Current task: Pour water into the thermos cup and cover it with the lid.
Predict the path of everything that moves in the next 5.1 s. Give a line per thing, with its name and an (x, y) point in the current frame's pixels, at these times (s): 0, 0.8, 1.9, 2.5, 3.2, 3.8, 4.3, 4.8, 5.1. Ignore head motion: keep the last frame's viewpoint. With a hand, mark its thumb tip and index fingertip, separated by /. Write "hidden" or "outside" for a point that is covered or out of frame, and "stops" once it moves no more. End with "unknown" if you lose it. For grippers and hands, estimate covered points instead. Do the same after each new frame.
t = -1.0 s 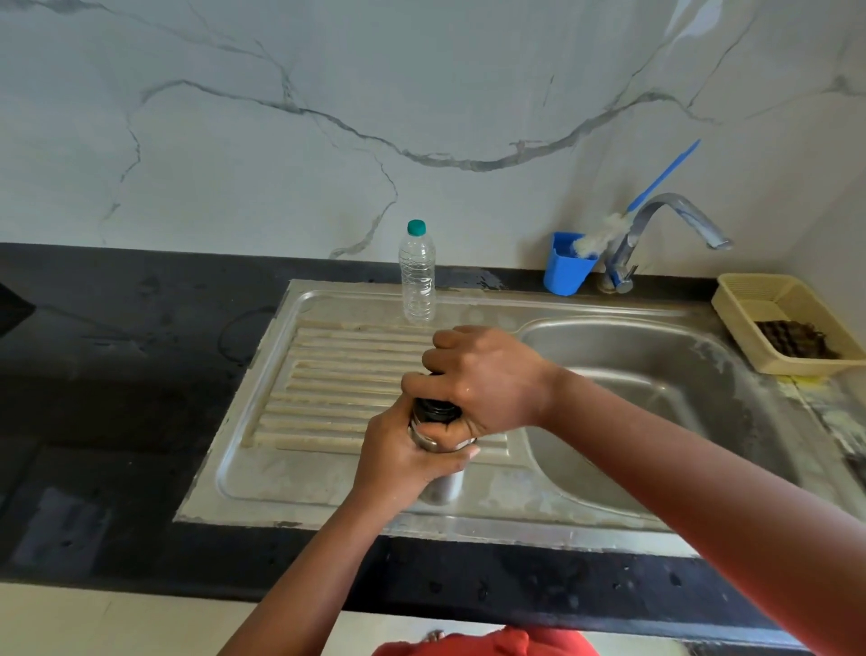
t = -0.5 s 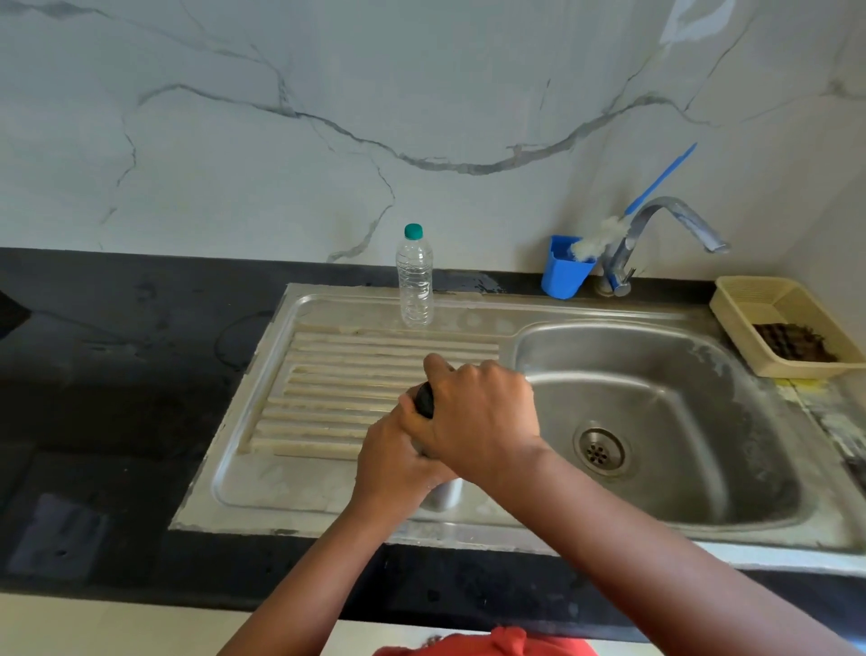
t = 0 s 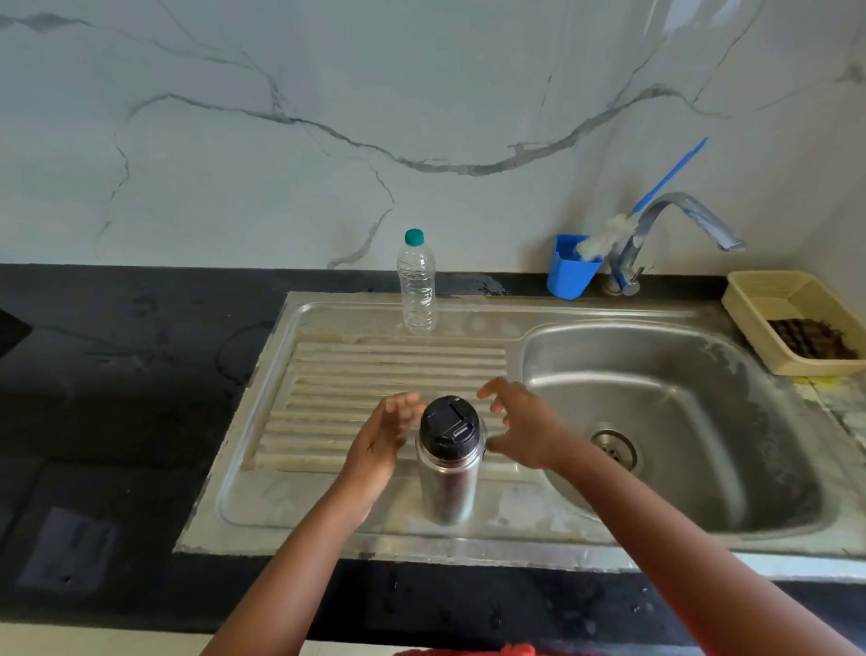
steel thermos cup lid: hidden (471, 329) (445, 425) (435, 430) (450, 441) stops
left hand: (400, 391)/(426, 399) (362, 322)/(432, 308) (477, 495)/(461, 437) (472, 489)/(464, 444) (484, 493)/(458, 423) (483, 495)/(457, 428) (482, 493)/(459, 445) (480, 493)/(457, 438) (482, 491)/(453, 423)
right hand: (487, 444)/(480, 399) (465, 358)/(474, 289) (414, 454)/(465, 390) (403, 445)/(427, 391) (412, 418)/(459, 368) (408, 426)/(423, 370) (400, 438)/(458, 401) (418, 446)/(445, 391) (447, 457)/(412, 407)

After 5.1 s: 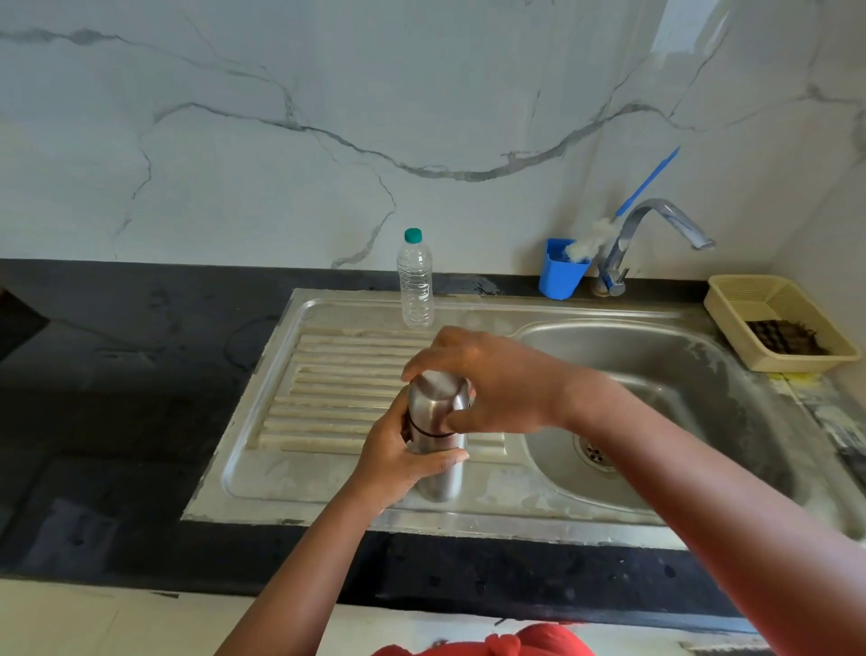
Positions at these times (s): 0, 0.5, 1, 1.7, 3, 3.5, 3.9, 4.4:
steel thermos flask: (438, 461) (439, 460) (441, 467) (444, 470) (458, 375) (483, 278) (480, 278) (479, 284)
steel thermos cup lid: (438, 400) (437, 404) (423, 393) hidden (460, 319) (487, 231) (484, 233) (480, 240)
left hand: (468, 458)/(444, 398) (464, 453)/(442, 402) (462, 452)/(444, 429) (468, 443)/(447, 428) (463, 387)/(446, 346) (486, 290)/(473, 260) (483, 289)/(471, 261) (484, 292)/(464, 259)
right hand: (436, 419)/(406, 375) (425, 425)/(401, 376) (401, 394)/(438, 378) (402, 399)/(418, 391) (447, 386)/(468, 353) (477, 287)/(492, 260) (475, 286)/(489, 260) (474, 294)/(490, 265)

